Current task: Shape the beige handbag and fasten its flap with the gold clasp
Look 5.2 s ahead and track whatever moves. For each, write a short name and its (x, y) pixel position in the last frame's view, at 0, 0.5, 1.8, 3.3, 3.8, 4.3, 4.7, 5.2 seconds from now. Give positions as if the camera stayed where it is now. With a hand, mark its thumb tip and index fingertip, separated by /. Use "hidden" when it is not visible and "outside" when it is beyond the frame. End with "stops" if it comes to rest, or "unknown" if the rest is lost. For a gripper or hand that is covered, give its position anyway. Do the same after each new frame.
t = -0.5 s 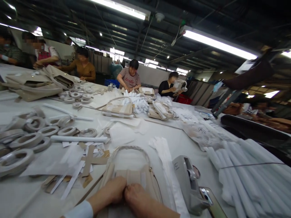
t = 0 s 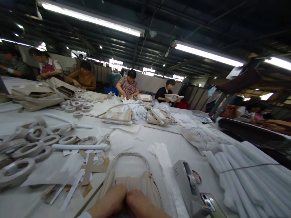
beige handbag: (130, 193) (129, 195) (129, 201) (124, 203) (128, 197) (127, 193) (128, 199) (127, 198)
left hand: (123, 203)/(122, 199) (125, 203)/(125, 201) outside/(125, 206) unknown
right hand: (127, 208)/(126, 207) (124, 203)/(124, 207) (130, 202)/(125, 204) (147, 191)/(146, 183) (149, 192)/(148, 184) (150, 192)/(148, 184) (152, 194)/(149, 187) (173, 184)/(172, 186)

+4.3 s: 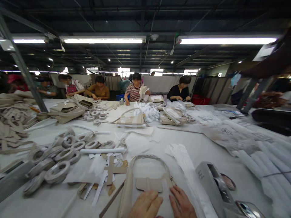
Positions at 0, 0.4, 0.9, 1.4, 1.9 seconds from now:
beige handbag: (148, 197) (150, 203) (149, 202) (150, 202) (152, 204)
thin white wrapping strip: hidden hidden (188, 172) (191, 175) (191, 201)
right hand: (172, 197)/(170, 189) (175, 200)/(170, 191) (200, 191)/(199, 194) (196, 188)/(197, 195) outside

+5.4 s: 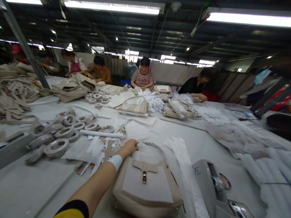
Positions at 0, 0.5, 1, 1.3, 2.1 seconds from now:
beige handbag: (145, 182) (146, 171) (145, 184) (146, 184) (149, 178)
thin white wrapping strip: hidden hidden (195, 190) (189, 172) (191, 174)
left hand: (138, 149)/(136, 147) (140, 146)/(138, 143) (157, 149)/(156, 144) (162, 155)/(159, 154) (168, 169)/(163, 168)

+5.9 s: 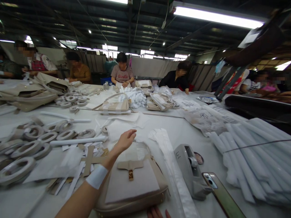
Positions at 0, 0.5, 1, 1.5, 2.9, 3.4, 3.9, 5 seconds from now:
beige handbag: (132, 180) (131, 181) (131, 183) (129, 185) (129, 185) (129, 185) (130, 184) (131, 174)
thin white wrapping strip: hidden (153, 212) (154, 213) outside hidden outside outside hidden
left hand: (135, 134)/(137, 132) (129, 203)/(136, 184) (127, 205)/(134, 185) outside unknown

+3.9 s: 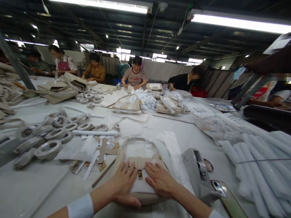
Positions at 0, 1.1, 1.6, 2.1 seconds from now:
beige handbag: (140, 176) (140, 168) (139, 166) (137, 178)
left hand: (140, 208)/(138, 169) (138, 185)/(138, 168) (137, 178)/(139, 166) (134, 187)/(136, 174)

